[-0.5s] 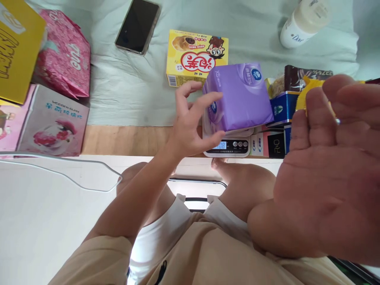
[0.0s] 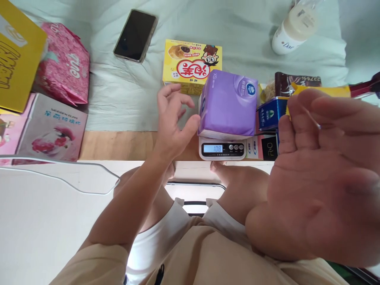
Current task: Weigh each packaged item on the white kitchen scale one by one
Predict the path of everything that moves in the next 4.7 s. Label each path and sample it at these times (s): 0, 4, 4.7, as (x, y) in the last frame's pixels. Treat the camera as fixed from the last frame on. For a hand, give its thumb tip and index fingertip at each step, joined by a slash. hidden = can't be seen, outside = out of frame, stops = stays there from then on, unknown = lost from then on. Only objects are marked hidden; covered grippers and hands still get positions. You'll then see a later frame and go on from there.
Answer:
yellow cream puff snack box: (192, 66) (181, 66) (224, 119)
left hand: (200, 123)/(196, 110) (119, 94)/(140, 78) (181, 112)/(182, 127)

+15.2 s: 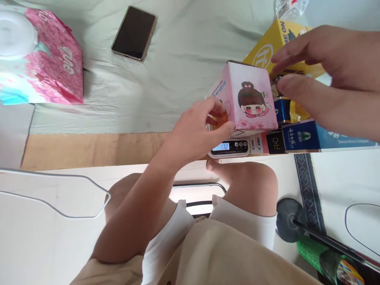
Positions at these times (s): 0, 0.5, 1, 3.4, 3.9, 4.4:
pink cartoon girl box: (246, 99) (246, 101) (244, 100) (311, 24) stops
left hand: (229, 126)/(225, 121) (225, 109)/(224, 112) (243, 128)/(231, 98) outside (34, 97)/(38, 105) outside

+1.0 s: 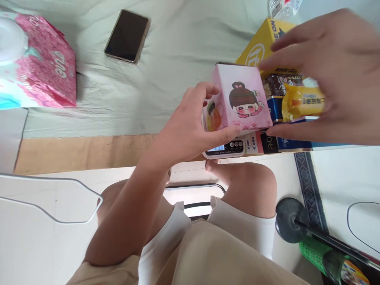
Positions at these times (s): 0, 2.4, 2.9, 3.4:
pink cartoon girl box: (239, 100) (302, 22) stops
pink wet wipes pack with white lid: (33, 61) (33, 61) (33, 61) (25, 68)
left hand: (234, 128)/(221, 98) outside (19, 102)/(23, 110) outside

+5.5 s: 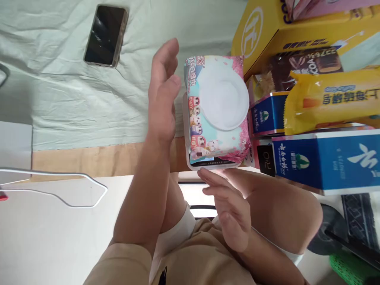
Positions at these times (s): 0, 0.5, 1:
right hand: (217, 215)/(202, 192) (222, 205)/(209, 188) (227, 202)/(221, 175)

